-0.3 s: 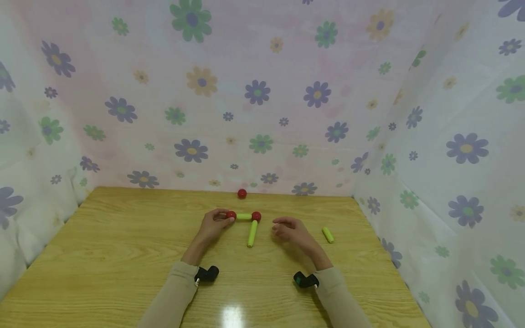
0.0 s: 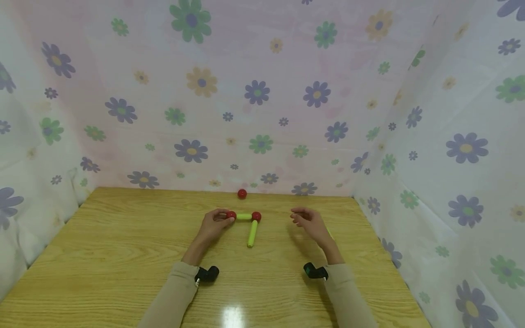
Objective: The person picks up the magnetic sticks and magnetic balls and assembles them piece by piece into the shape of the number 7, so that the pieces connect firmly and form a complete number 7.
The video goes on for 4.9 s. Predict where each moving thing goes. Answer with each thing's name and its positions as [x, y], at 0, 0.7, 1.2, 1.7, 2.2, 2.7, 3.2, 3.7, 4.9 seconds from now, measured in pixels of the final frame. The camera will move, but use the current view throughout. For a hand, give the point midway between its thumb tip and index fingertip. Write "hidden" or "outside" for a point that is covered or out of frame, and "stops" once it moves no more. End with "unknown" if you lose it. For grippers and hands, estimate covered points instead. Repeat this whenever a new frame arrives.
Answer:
short yellow-green magnetic stick: [327, 235] [327, 235] [327, 236] [324, 236] [308, 238] [293, 240] [282, 240] [272, 244] [251, 255]
right hand: [298, 214] [331, 215] [330, 229] [328, 231] [312, 234] [298, 237] [287, 238] [276, 243] [254, 255]

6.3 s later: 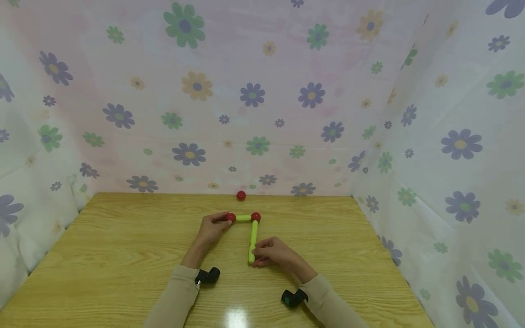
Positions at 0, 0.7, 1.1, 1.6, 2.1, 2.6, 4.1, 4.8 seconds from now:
left hand: [234, 218] [232, 215] [226, 211] [223, 206] [225, 199] [231, 196] [242, 195] [249, 195]

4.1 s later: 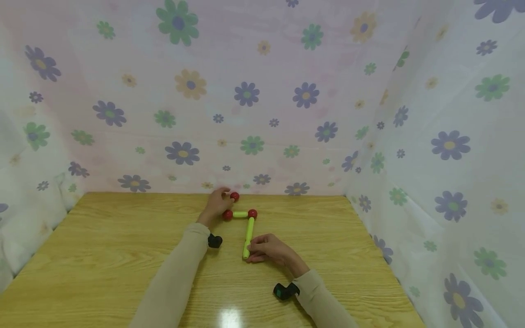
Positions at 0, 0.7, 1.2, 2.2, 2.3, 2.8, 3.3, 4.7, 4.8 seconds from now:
red magnetic ball: [235, 197] [239, 200] [232, 202] [210, 213] [211, 216] [216, 233] [227, 243] [233, 254] [233, 255]
left hand: [236, 195] [243, 195] [238, 200] [215, 211] [215, 214] [222, 231] [235, 242] [242, 257] [243, 257]

